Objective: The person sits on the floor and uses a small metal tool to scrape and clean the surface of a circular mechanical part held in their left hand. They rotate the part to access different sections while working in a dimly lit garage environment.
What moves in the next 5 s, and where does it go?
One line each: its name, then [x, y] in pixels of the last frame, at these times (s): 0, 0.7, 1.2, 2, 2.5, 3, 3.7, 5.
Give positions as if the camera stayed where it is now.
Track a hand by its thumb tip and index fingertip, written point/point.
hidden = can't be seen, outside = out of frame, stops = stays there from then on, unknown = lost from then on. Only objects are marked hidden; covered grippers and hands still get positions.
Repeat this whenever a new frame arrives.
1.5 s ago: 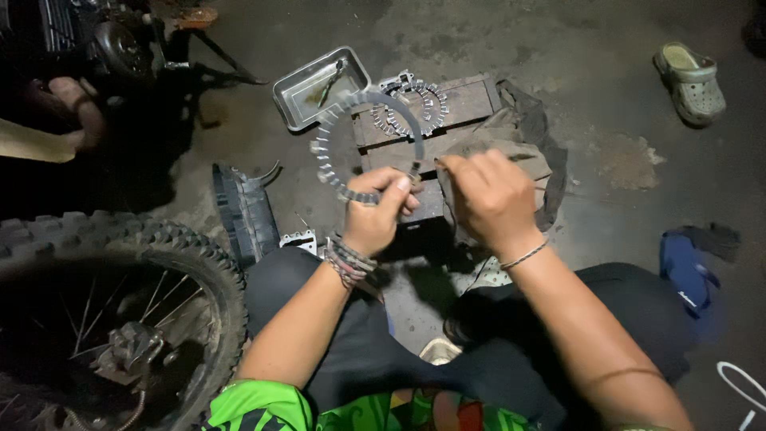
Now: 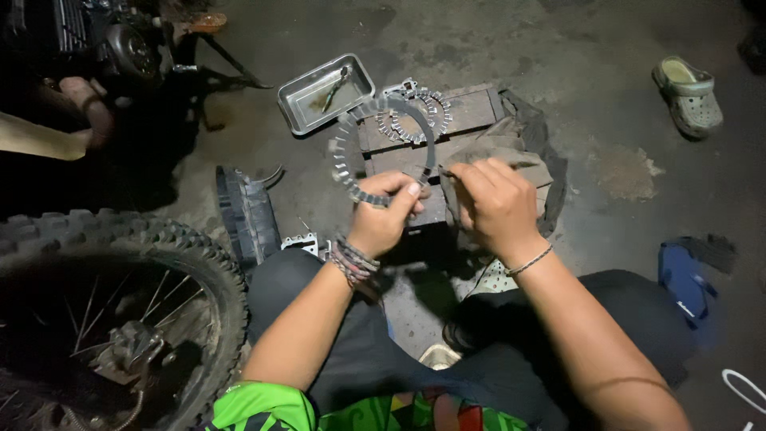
clutch friction plate ring: [383, 152] [377, 149] [355, 142] [380, 150] [393, 153] [393, 156] [360, 141] [360, 141]
thin metal scraper blade: [450, 172] [451, 169] [467, 164] [452, 171] [450, 172] [445, 172] [467, 163] [457, 168]
left hand: [422, 181]/[424, 194] [412, 178]/[420, 192] [396, 169]/[406, 183] [416, 179]/[422, 197] [426, 184]/[430, 199] [428, 185]/[431, 198] [399, 170]/[406, 184] [398, 172]/[403, 188]
right hand: [461, 185]/[453, 172] [467, 180]/[458, 172] [476, 173]/[471, 166] [468, 183]/[460, 174] [464, 182]/[454, 176] [457, 184]/[450, 178] [476, 172]/[472, 167] [466, 175]/[463, 172]

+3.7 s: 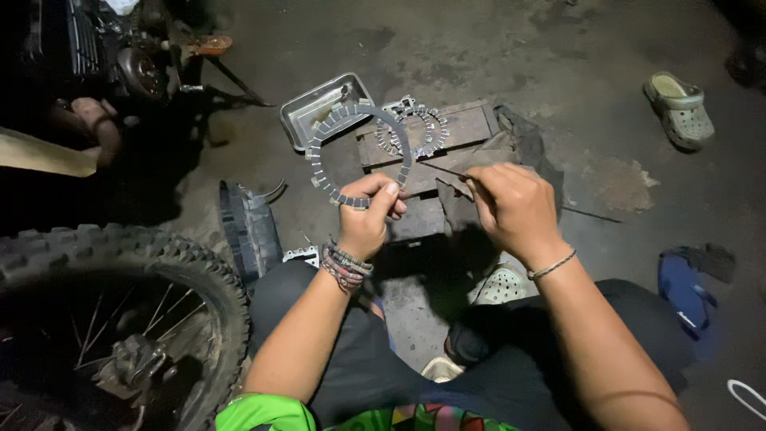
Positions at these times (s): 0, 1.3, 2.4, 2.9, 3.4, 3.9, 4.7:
clutch friction plate ring: [359, 156] [359, 156] [363, 157] [366, 159] [373, 161] stops
thin metal scraper blade: [462, 176] [453, 181] [449, 182] [450, 182] [449, 178] [454, 183] [440, 192]
left hand: [397, 183]/[404, 197] [396, 185]/[401, 201] [400, 184]/[407, 199] [403, 186]/[409, 199] [411, 188]/[416, 204] stops
right hand: [471, 185]/[468, 180] [462, 188]/[459, 184] [457, 191]/[452, 187] [457, 190]/[454, 186] [459, 186]/[450, 183] [459, 187]/[455, 182] [450, 199]/[443, 194]

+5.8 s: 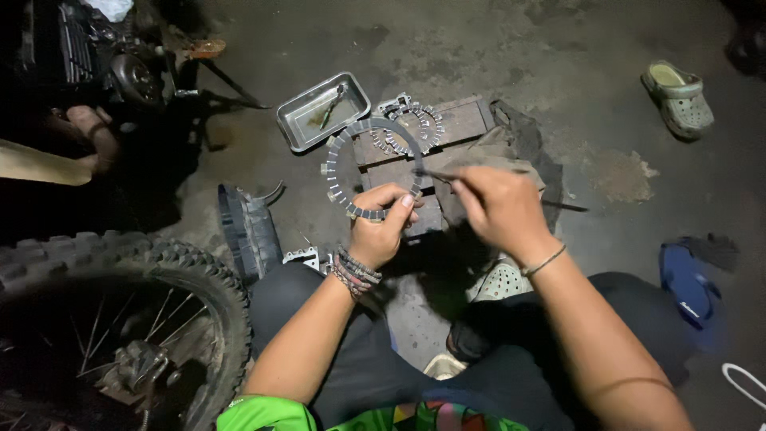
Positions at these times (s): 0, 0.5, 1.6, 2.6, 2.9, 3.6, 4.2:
clutch friction plate ring: [375, 168] [378, 168] [374, 166] [377, 168] [359, 162] [355, 176] [360, 184]
thin metal scraper blade: [455, 178] [469, 167] [478, 155] [455, 178] [466, 172] [431, 189] [421, 192]
left hand: [414, 193]/[420, 207] [414, 192]/[417, 209] [409, 191]/[417, 204] [412, 194]/[419, 210] [396, 188]/[403, 203] [395, 189]/[410, 203] [399, 194]/[416, 203]
right hand: [456, 187]/[454, 178] [473, 177]/[470, 171] [480, 165]/[476, 159] [462, 180]/[460, 177] [468, 186]/[466, 177] [444, 207]/[432, 175] [428, 216]/[424, 178]

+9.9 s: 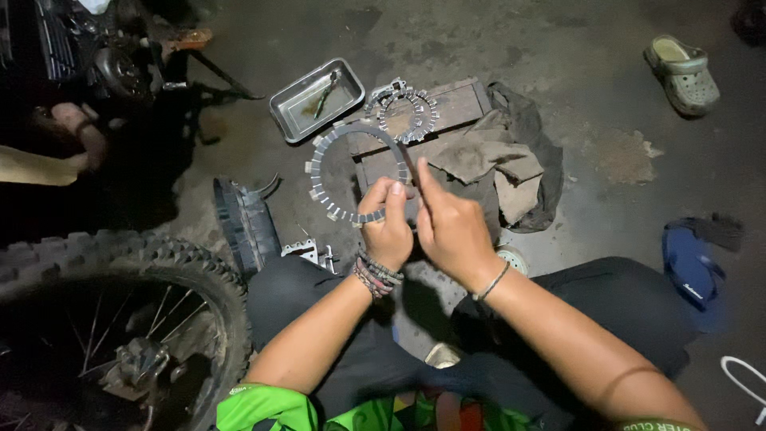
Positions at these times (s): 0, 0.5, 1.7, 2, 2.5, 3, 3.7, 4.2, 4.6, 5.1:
clutch friction plate ring: [358, 171] [347, 165] [357, 169] [357, 170] [341, 162] [343, 157] [367, 170] [333, 159] [338, 163] [348, 169]
left hand: [394, 182]/[411, 198] [385, 175]/[401, 192] [392, 178]/[408, 196] [393, 180]/[409, 198] [381, 172]/[394, 190] [380, 169]/[395, 186] [401, 183]/[416, 199] [374, 170]/[387, 188] [378, 174]/[394, 190] [388, 177]/[404, 192]
right hand: [426, 207]/[420, 163] [424, 209]/[412, 166] [428, 207]/[418, 165] [428, 208]/[420, 165] [423, 210]/[413, 170] [426, 199]/[416, 159] [429, 204]/[424, 160] [420, 215]/[409, 177] [422, 203]/[413, 160] [422, 200]/[413, 159]

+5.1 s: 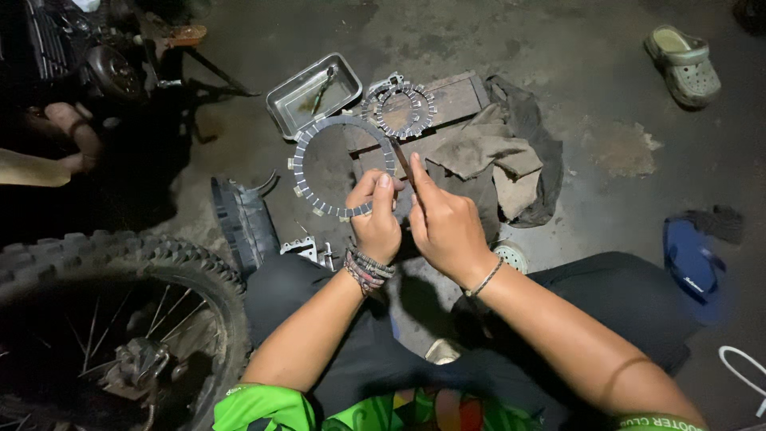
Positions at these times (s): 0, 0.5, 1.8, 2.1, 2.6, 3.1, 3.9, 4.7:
clutch friction plate ring: [343, 165] [364, 173] [361, 169] [353, 167] [344, 163] [350, 166] [344, 159] [348, 164]
left hand: [384, 173]/[401, 188] [399, 182]/[413, 197] [397, 180]/[410, 195] [391, 177]/[404, 193] [382, 172]/[399, 186] [385, 176]/[400, 192] [384, 169]/[398, 185] [386, 169]/[399, 187]

